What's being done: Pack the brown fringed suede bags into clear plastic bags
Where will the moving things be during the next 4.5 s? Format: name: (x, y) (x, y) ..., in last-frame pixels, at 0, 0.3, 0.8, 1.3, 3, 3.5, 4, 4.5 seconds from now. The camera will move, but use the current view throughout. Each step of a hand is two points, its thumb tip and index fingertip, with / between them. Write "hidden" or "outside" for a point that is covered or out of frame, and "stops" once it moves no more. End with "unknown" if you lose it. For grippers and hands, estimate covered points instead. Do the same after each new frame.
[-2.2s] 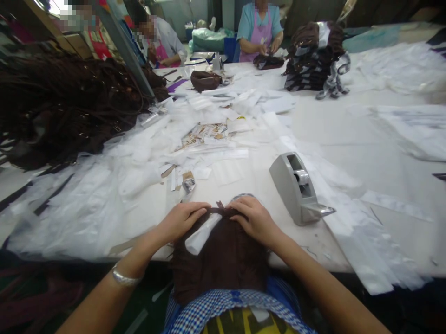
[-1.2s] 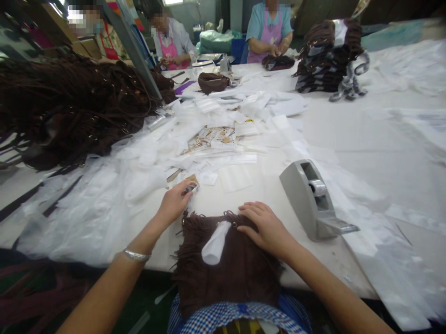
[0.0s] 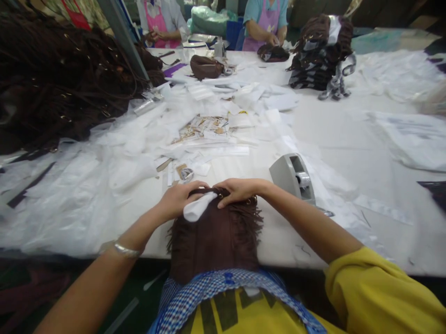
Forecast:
brown fringed suede bag: (215, 234) (206, 208) (208, 197) (216, 194) (216, 194) (216, 194) (216, 205) (215, 203)
white foam pad: hidden hidden hidden hidden hidden (177, 102) (205, 130) (205, 127)
left hand: (203, 195)/(207, 191) (188, 175)/(190, 167) (184, 229)/(169, 212) (174, 244)/(167, 221) unknown
right hand: (219, 208)/(212, 201) (223, 180)/(220, 166) (230, 232)/(239, 208) (271, 224)/(269, 204) (190, 124)/(177, 114) (184, 102)/(176, 86) (209, 130)/(207, 104) (214, 129)/(216, 127)

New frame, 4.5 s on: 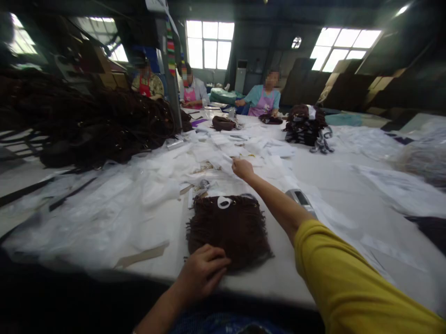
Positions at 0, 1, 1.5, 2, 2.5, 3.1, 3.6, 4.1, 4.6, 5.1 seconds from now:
brown fringed suede bag: (228, 232) (229, 222) (232, 224) (227, 223) (226, 226) (225, 227) (233, 226) (235, 232) stops
white foam pad: (224, 163) (218, 271) (222, 259) (233, 276) (264, 209) (276, 215) stops
left hand: (224, 270)/(233, 264) (210, 249)/(231, 236) (212, 257)/(236, 246) (197, 256)/(196, 237) (200, 250)/(197, 244) (251, 241)/(251, 233) (244, 224)/(241, 226) (205, 259)/(195, 241) (200, 249)/(198, 245) (199, 252)/(197, 246)
right hand: (233, 165)/(233, 164) (222, 293)/(214, 281) (227, 272)/(221, 262) (250, 299)/(238, 291) (286, 235)/(284, 223) (259, 246)/(264, 238) (276, 254)/(273, 248) (268, 258)/(270, 249) (267, 254)/(269, 254) (269, 256)/(265, 247)

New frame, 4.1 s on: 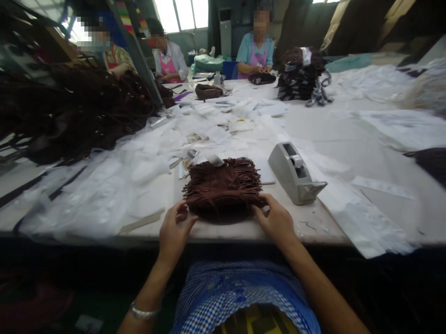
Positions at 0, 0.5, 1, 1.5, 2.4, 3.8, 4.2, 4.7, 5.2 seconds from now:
brown fringed suede bag: (223, 190) (221, 192) (221, 192) (219, 196) (219, 196) (220, 194) (220, 194) (219, 195) (217, 197)
white foam pad: (263, 173) (263, 173) (263, 173) (263, 173) (263, 173) (238, 245) (219, 226) hidden hidden
left hand: (194, 214)/(184, 202) (191, 208)/(189, 206) (190, 211)/(188, 207) (178, 220)/(183, 207) (185, 192)/(197, 187) (207, 218)/(228, 205) (216, 225)/(231, 205) (218, 229)/(234, 218) (216, 232)/(233, 218)
right hand: (255, 206)/(257, 199) (254, 203)/(256, 203) (256, 205)/(253, 197) (261, 208)/(259, 193) (270, 181)/(256, 178) (281, 242)/(259, 236) (232, 224)/(225, 219) (254, 230)/(241, 222) (241, 207)/(238, 196)

